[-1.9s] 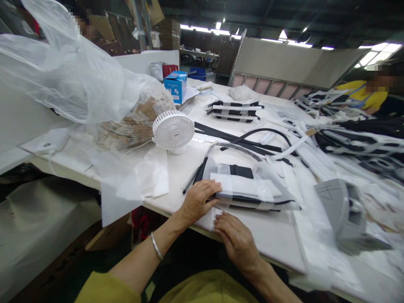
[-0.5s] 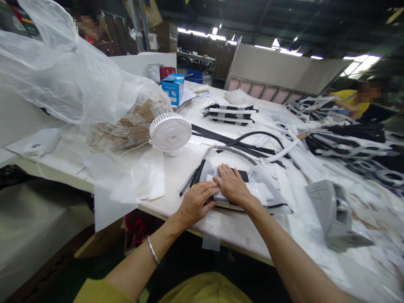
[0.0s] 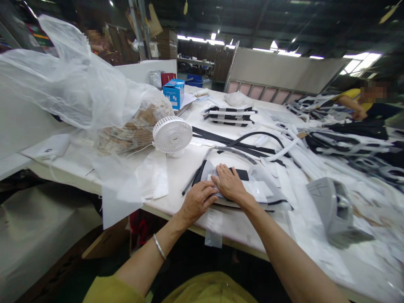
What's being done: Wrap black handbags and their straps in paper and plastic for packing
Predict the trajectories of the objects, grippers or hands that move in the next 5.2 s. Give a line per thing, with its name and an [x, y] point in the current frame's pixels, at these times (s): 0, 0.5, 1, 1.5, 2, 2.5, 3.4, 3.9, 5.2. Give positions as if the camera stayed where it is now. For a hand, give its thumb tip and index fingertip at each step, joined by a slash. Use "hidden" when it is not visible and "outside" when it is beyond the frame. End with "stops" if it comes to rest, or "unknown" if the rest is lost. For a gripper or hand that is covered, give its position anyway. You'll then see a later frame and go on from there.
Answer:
translucent plastic strip: [214, 228] [214, 228] [214, 228] [214, 228] [214, 228] [214, 228] [214, 228] [210, 224] [216, 179]
right hand: [214, 177]/[217, 167] [212, 177]/[211, 170] [228, 167]/[222, 162] [222, 172]/[216, 168] [221, 167]/[217, 168] [216, 172]/[209, 171] [227, 221]/[220, 216] [220, 229]/[206, 227] [211, 162]/[218, 170]

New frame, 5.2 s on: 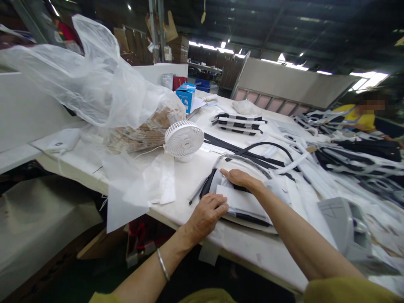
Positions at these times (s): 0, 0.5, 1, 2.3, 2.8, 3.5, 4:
translucent plastic strip: [224, 188] [223, 189] [226, 195] [224, 244] [224, 244] [225, 236] [226, 240]
right hand: [220, 170]/[227, 178] [219, 170]/[220, 175] [227, 190]/[226, 190] [230, 208]/[225, 200] [242, 244]/[228, 209] [236, 242]/[226, 244] [237, 248]/[224, 250]

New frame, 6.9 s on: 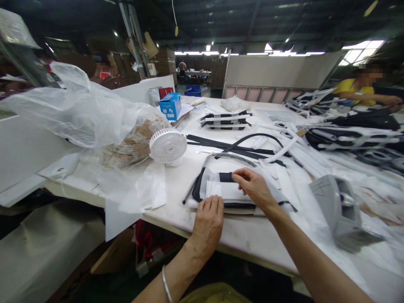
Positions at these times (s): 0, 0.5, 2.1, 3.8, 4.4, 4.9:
left hand: [217, 209]/[222, 197] [215, 206]/[222, 196] [215, 207]/[220, 196] [219, 207]/[222, 196] [201, 182]/[201, 187] [207, 182]/[207, 190]

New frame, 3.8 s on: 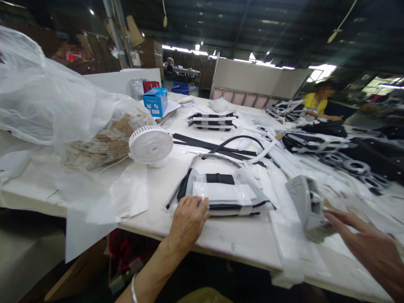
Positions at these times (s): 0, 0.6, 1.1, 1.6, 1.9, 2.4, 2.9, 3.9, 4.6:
translucent plastic strip: [199, 188] [201, 194] [202, 195] [200, 196] [200, 195] [205, 197] stops
left hand: [206, 211]/[209, 199] [187, 186]/[187, 191] [194, 185]/[193, 193] [190, 186]/[190, 194] [189, 184]/[190, 189] [209, 190]/[204, 176] unknown
right hand: [321, 215]/[317, 211] [246, 184]/[248, 190] [245, 182]/[245, 188] [244, 182]/[245, 188] [246, 181]/[246, 187] [227, 183]/[226, 176] [238, 177]/[235, 179] [236, 179]/[233, 178] [235, 163]/[234, 167]

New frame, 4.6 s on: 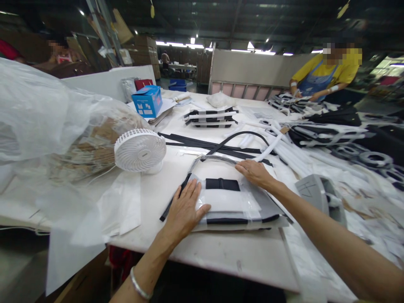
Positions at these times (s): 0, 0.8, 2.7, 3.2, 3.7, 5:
brown and white hang tags: hidden hidden [351, 204] [381, 220] [358, 206] outside
left hand: [206, 205]/[201, 184] [206, 216]/[199, 190] unknown
right hand: [237, 165]/[235, 168] [245, 205]/[241, 189] [373, 217]/[379, 216] outside outside outside/[218, 293]

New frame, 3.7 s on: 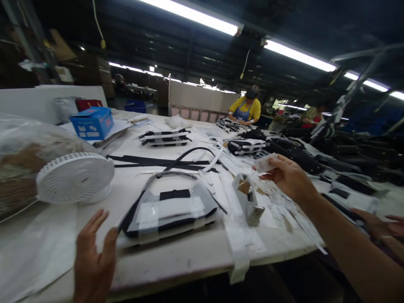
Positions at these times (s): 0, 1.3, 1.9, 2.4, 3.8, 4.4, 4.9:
brown and white hang tags: [244, 186] outside outside [161, 301] hidden hidden [142, 197]
right hand: [267, 159]/[266, 161] [172, 281]/[152, 276] [177, 288]/[164, 288] [171, 244]/[172, 254] unknown

